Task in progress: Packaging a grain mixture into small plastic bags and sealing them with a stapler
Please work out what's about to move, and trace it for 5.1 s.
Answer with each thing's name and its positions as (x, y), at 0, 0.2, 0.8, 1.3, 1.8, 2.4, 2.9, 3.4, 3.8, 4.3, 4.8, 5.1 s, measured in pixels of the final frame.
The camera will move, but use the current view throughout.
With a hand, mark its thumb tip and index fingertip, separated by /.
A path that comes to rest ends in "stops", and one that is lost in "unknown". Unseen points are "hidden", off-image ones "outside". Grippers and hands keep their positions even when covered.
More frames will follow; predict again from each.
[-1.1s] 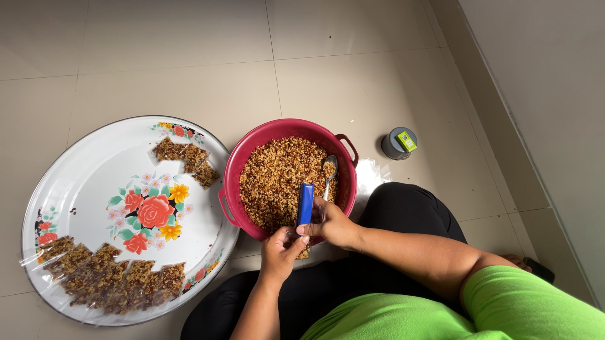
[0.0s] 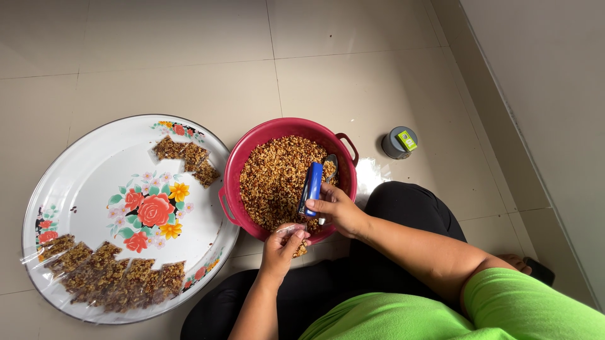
blue stapler: (311, 189) (308, 196) (305, 203) (306, 205) (307, 205) (306, 203) (307, 203) (306, 203) (306, 204) (308, 201) (332, 185) (330, 187)
small clear bag of grain mixture: (296, 240) (294, 239) (295, 241) (298, 246) (298, 246) (298, 246) (297, 245) (297, 246) (297, 246) (297, 239) (289, 226) (289, 223)
left hand: (301, 232)/(304, 228) (298, 231)/(301, 228) (307, 239)/(299, 219) (307, 236)/(306, 228) (308, 236)/(306, 227) (306, 234)/(305, 227) (306, 235)/(305, 227) (306, 235)/(305, 227) (305, 235)/(304, 228) (308, 245)/(306, 235) (299, 236)/(293, 218) (297, 233)/(291, 215)
right hand: (308, 203)/(309, 196) (303, 216)/(302, 197) (301, 227)/(306, 211) (300, 231)/(304, 214) (301, 229)/(306, 213) (300, 227)/(306, 213) (299, 227)/(305, 213) (299, 228)/(306, 214) (299, 228)/(306, 214) (304, 223)/(305, 209) (348, 196)/(340, 177) (339, 197)/(338, 174)

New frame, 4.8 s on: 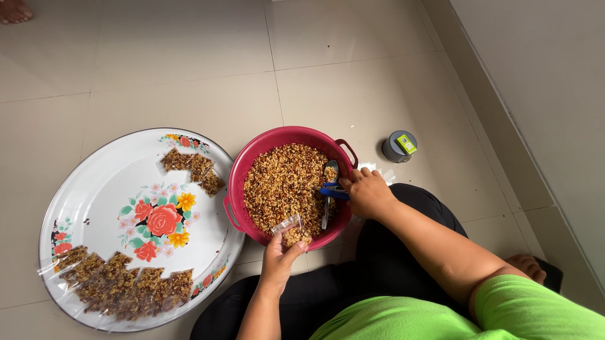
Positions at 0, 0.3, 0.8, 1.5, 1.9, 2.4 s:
small clear bag of grain mixture: (292, 232) (293, 229) (295, 234) (303, 238) (298, 235) (309, 246)
left hand: (302, 242)/(296, 225) (300, 239)/(294, 221) (303, 244)/(296, 223) (300, 241)/(298, 240) (309, 244)/(303, 219) (308, 246)/(306, 236)
right hand: (350, 201)/(342, 182) (342, 203)/(340, 180) (307, 248)/(310, 237) (305, 240)/(309, 236) (304, 235)/(306, 230) (310, 253)/(313, 246)

